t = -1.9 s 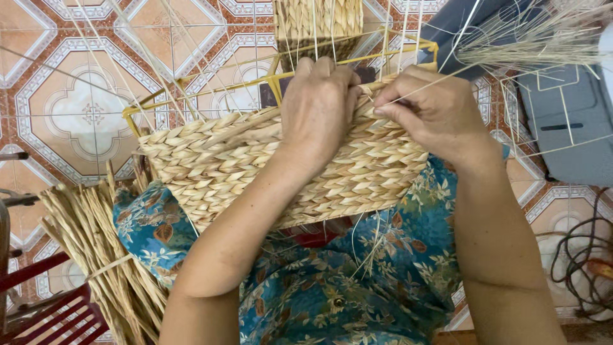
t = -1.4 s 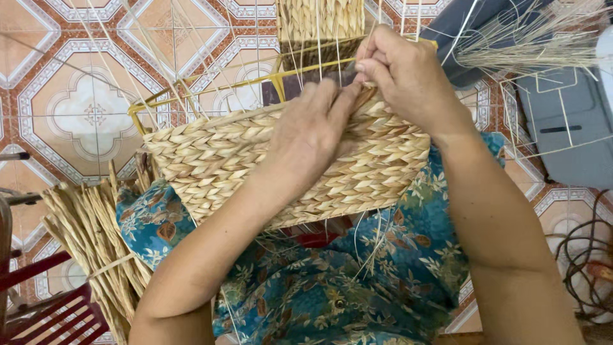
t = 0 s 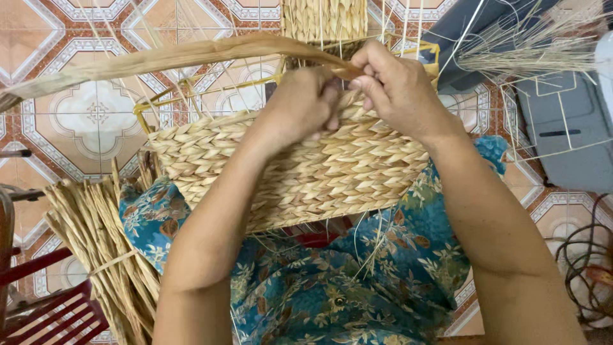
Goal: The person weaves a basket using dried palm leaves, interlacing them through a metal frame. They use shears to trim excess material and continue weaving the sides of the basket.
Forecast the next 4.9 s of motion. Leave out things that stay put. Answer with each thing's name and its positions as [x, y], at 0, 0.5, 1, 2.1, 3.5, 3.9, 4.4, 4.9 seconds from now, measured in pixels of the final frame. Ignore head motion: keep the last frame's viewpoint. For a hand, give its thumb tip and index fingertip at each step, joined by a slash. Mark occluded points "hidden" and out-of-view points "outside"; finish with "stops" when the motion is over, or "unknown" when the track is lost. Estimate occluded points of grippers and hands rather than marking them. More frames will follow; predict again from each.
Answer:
long dried palm leaf strand: [182, 55] [167, 84] [157, 136] [190, 174] [135, 163] [238, 140] [171, 151] [176, 166]
short dried palm leaf strand: hidden hidden [335, 112] [320, 33] hidden hidden [304, 118] [289, 148]
left hand: [343, 83]/[343, 95] [328, 95]/[330, 70] [330, 132]/[304, 100] [332, 86]/[329, 83] [251, 116]/[260, 99] [248, 166]/[268, 137] [289, 99]/[271, 104] [294, 100]/[284, 93]
right hand: [358, 76]/[358, 68] [342, 78]/[338, 79] [343, 72]/[347, 65] [343, 73]/[342, 67] [304, 104]/[305, 92] [310, 99]/[308, 92] stops

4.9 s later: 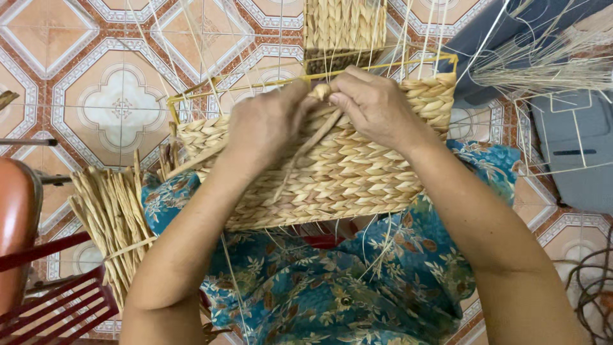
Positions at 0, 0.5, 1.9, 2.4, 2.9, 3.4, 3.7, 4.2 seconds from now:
long dried palm leaf strand: [201, 158] [181, 20] [183, 151] [159, 149] [308, 117] [289, 204] stops
short dried palm leaf strand: [306, 149] [323, 121] [314, 110] [288, 86] [299, 62] [318, 67] [328, 74] [323, 74]
left hand: [315, 102]/[306, 95] [293, 120]/[288, 116] [312, 126]/[302, 113] [298, 100]/[275, 96] [312, 121]/[306, 115] [307, 91]/[311, 81] [309, 91]/[315, 81] [302, 87]/[300, 87]
right hand: [332, 99]/[333, 95] [336, 92]/[337, 86] [331, 98]/[329, 85] [315, 98]/[319, 90] [325, 86]/[333, 79] [332, 104]/[326, 86] [332, 108]/[325, 99] [368, 89]/[352, 85]

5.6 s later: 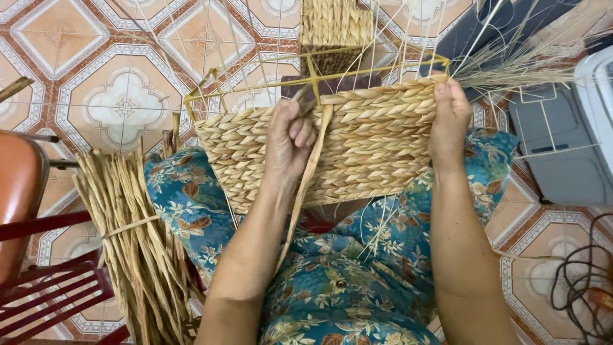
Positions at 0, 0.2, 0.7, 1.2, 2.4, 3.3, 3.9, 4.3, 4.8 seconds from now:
long dried palm leaf strand: [303, 187] [303, 187] [303, 187] [207, 149] [187, 68] [179, 152] [170, 160] [208, 154] [198, 212]
short dried palm leaf strand: [302, 96] [309, 109] [274, 123] hidden hidden hidden hidden hidden hidden
left hand: [295, 106]/[294, 117] [305, 110]/[302, 131] [262, 129]/[242, 105] [275, 135]/[275, 131] [279, 109]/[270, 74] [274, 116]/[249, 110] [264, 112]/[272, 109] [291, 103]/[281, 98] [274, 111]/[266, 102]
right hand: [442, 84]/[431, 77] [444, 82]/[431, 79] [453, 83]/[436, 86] [359, 114]/[354, 97] [310, 99]/[300, 91] [306, 90]/[310, 89] [292, 102]/[290, 95] [306, 91]/[304, 85] [290, 102]/[285, 94]

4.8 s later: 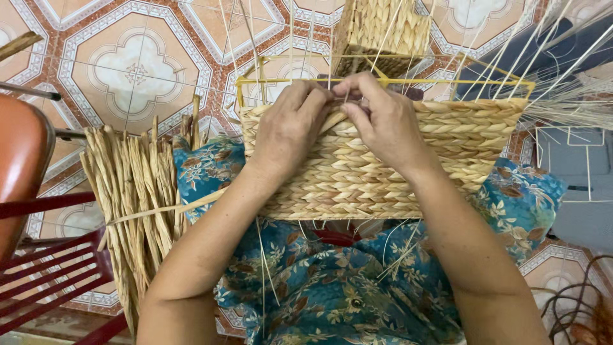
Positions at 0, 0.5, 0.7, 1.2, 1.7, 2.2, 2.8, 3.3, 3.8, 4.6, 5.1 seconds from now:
woven basket on yellow metal frame: [374, 155] [374, 153] [388, 141] [396, 135] [385, 143] [375, 158] [375, 158] [375, 158] [375, 158] [378, 160] [381, 160]
long dried palm leaf strand: [218, 195] [271, 170] stops
long dried palm leaf strand: hidden hidden hidden hidden [89, 145] [268, 223] [249, 236] [273, 193] [227, 133] [193, 158] [190, 159]
left hand: [330, 106]/[327, 96] [233, 120]/[234, 109] [68, 133]/[67, 122] [108, 201]/[99, 204] [97, 172]/[101, 167] [260, 248]/[249, 257] [347, 254]/[319, 260] [260, 209]/[267, 197] [251, 151]/[247, 121] [345, 127]/[347, 102] [347, 112]/[344, 102]
right hand: [346, 98]/[343, 90] [404, 98]/[410, 71] [484, 109]/[491, 94] [528, 134]/[517, 133] [485, 138]/[479, 137] [347, 172]/[335, 159] [352, 250]/[366, 242] [377, 178]/[364, 170] [353, 156]/[351, 146] [362, 100]/[363, 89] [372, 118]/[377, 117]

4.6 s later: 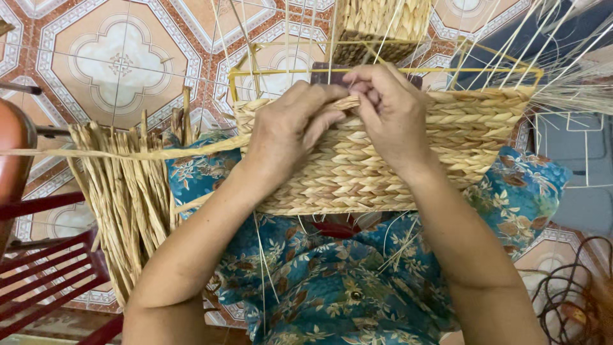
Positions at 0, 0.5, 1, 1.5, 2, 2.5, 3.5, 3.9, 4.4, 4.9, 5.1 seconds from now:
long dried palm leaf strand: [199, 201] [199, 201] [215, 182] [230, 163] [157, 75] [346, 29] [194, 136] [193, 126] [168, 148] [297, 109] [285, 118]
long dried palm leaf strand: [182, 151] [179, 152] [172, 151] [174, 152] [153, 169] [175, 206] [166, 157] [177, 85] [198, 132] [179, 173] [100, 143]
left hand: [339, 115]/[341, 89] [341, 100]/[338, 90] [338, 101]/[334, 90] [314, 126]/[332, 80] [298, 112]/[284, 98] [327, 74]/[324, 74] [298, 108]/[299, 93] [306, 104]/[298, 97] [308, 88]/[306, 84] [285, 111]/[256, 49] [271, 98]/[218, 59]
right hand: [356, 87]/[357, 76] [366, 105]/[371, 105] [352, 121]/[360, 118] [353, 65]/[356, 69] [326, 94]/[327, 84] [347, 82]/[344, 73] [320, 102]/[319, 79] [316, 83]/[318, 76] [333, 81]/[328, 73] [308, 84]/[304, 78] [309, 90]/[300, 85]

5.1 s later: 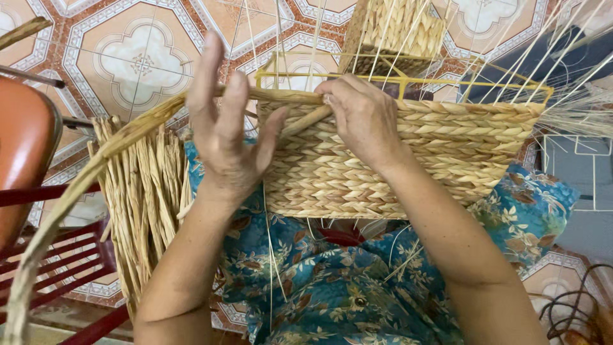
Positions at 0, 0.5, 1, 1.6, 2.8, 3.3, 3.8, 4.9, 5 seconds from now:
long dried palm leaf strand: [305, 122] [317, 115] [191, 127] [223, 63] [227, 110] [161, 107] [181, 161] [250, 152] [250, 150]
long dried palm leaf strand: [129, 134] [194, 133] [181, 120] [181, 124] [202, 162] [184, 45] [224, 50] [257, 106] [255, 104]
left hand: [294, 102]/[253, 61] [295, 125]/[298, 91] [279, 100]/[280, 100] [303, 102]/[295, 90] [282, 138]/[303, 97] [281, 103]/[266, 103] [267, 73]/[282, 84] [255, 116]/[250, 110] [240, 109]/[239, 104]
right hand: [329, 96]/[320, 91] [328, 82]/[329, 76] [308, 100]/[311, 93] [317, 90]/[322, 85] [324, 82]/[327, 75] [301, 88]/[306, 83] [312, 77]/[307, 71] [302, 84]/[305, 80] [302, 83]/[305, 80]

